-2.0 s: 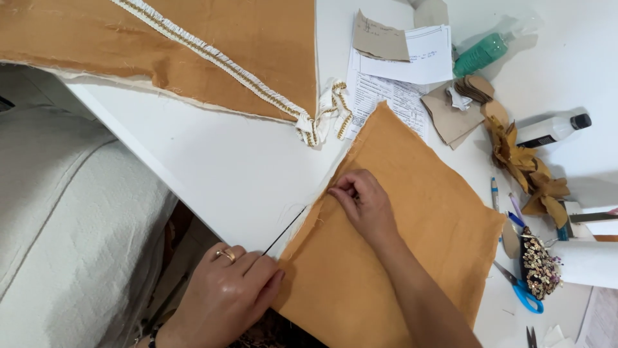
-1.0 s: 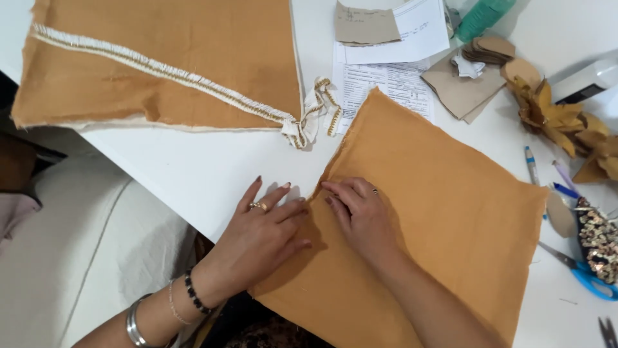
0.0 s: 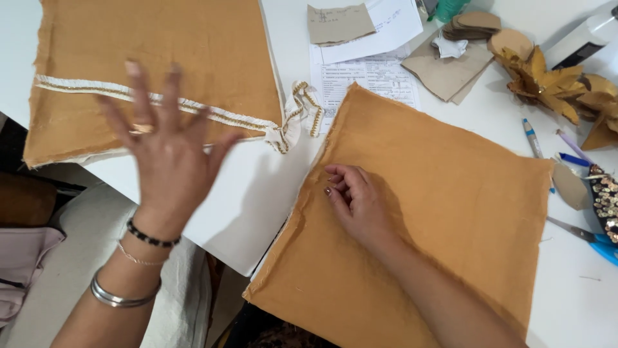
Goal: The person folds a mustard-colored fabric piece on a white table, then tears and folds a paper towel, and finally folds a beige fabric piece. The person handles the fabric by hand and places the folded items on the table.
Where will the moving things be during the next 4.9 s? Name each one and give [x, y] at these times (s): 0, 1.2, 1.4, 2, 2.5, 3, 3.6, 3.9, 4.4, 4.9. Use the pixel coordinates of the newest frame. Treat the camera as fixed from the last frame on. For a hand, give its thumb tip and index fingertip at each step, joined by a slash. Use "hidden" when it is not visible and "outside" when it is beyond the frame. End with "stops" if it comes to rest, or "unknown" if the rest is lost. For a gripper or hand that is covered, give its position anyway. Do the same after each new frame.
left hand: [248, 124]/[211, 112] [306, 201]/[303, 197] [306, 203]/[301, 192] [278, 180]/[264, 151] [301, 211]/[294, 206] [267, 177]/[250, 161] [294, 213]/[290, 214] [243, 154]/[219, 141] [306, 229]/[301, 220] [245, 172]/[220, 143]

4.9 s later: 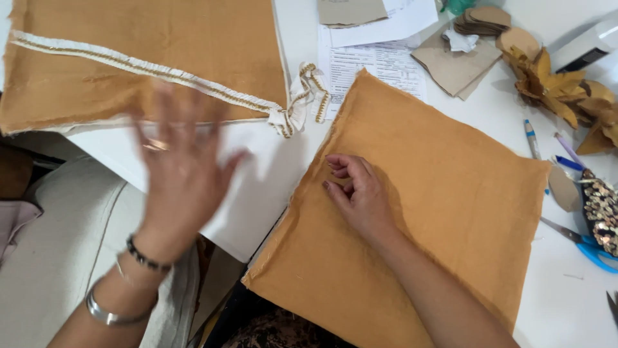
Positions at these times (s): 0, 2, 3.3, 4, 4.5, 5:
paper towel roll: hidden outside [433, 189] [413, 189] [350, 119] [174, 74]
paper towel sheet: hidden hidden hidden [516, 239] [585, 240] [504, 278]
left hand: [252, 154]/[227, 122] [399, 255]/[380, 247] [403, 218]/[354, 102] [367, 233]/[403, 196] [264, 185]/[319, 144] [308, 205]/[319, 129]
right hand: [330, 185]/[329, 162] outside [530, 211]/[536, 181] [617, 268]/[602, 266] outside outside

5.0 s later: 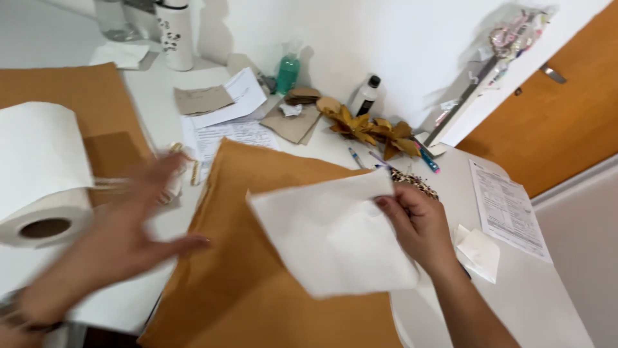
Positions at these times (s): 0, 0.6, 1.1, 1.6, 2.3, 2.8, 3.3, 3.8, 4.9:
paper towel sheet: [333, 232] [292, 249] [295, 252] [291, 253] [281, 255] [278, 253] [275, 249] [273, 249] [278, 270]
left hand: [193, 238]/[185, 177] [260, 245]/[256, 229] [280, 261]/[285, 230] [278, 271]/[272, 214] [264, 300]/[275, 290] [244, 278]/[240, 248] [234, 262]/[232, 250] [314, 300]/[295, 240] [273, 326]/[292, 289]
right hand: [382, 199]/[383, 206] [353, 234]/[344, 202] [311, 254]/[309, 223] [316, 247]/[325, 212] [321, 317]/[305, 293] [312, 242]/[312, 240] [307, 240]/[309, 228] [308, 238]/[308, 226] [304, 328]/[306, 323]

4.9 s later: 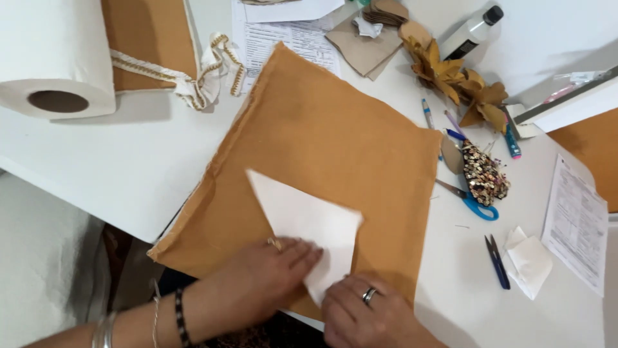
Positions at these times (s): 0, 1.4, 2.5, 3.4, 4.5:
plain mustard fabric square: [314, 184] [314, 184] [314, 184] [314, 184] [305, 193]
paper towel sheet: [311, 227] [304, 221] [303, 227] [331, 201] hidden
left hand: [290, 281]/[321, 251] [310, 249]/[308, 205] [290, 267]/[280, 168] [300, 193]/[304, 191] [197, 227]/[225, 182]
right hand: [329, 305]/[330, 299] [327, 241]/[332, 218] [349, 253]/[345, 243] [345, 206]/[344, 188] [410, 343]/[408, 319]

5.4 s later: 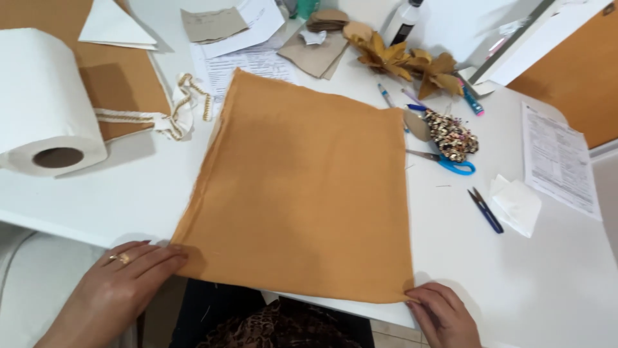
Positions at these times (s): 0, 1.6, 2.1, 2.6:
left hand: [156, 277]/[182, 259] [140, 246]/[159, 236] [141, 257]/[159, 243] [136, 263]/[157, 242]

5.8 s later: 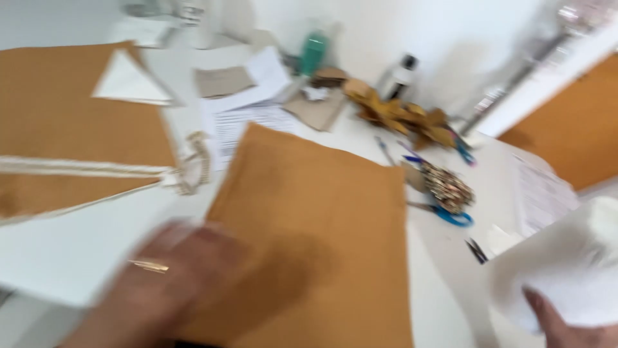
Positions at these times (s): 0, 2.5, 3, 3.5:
plain mustard fabric square: [304, 246] [275, 250] [228, 252] [228, 252]
left hand: [218, 264]/[231, 249] [229, 212]/[223, 187] [189, 203]/[189, 177] outside

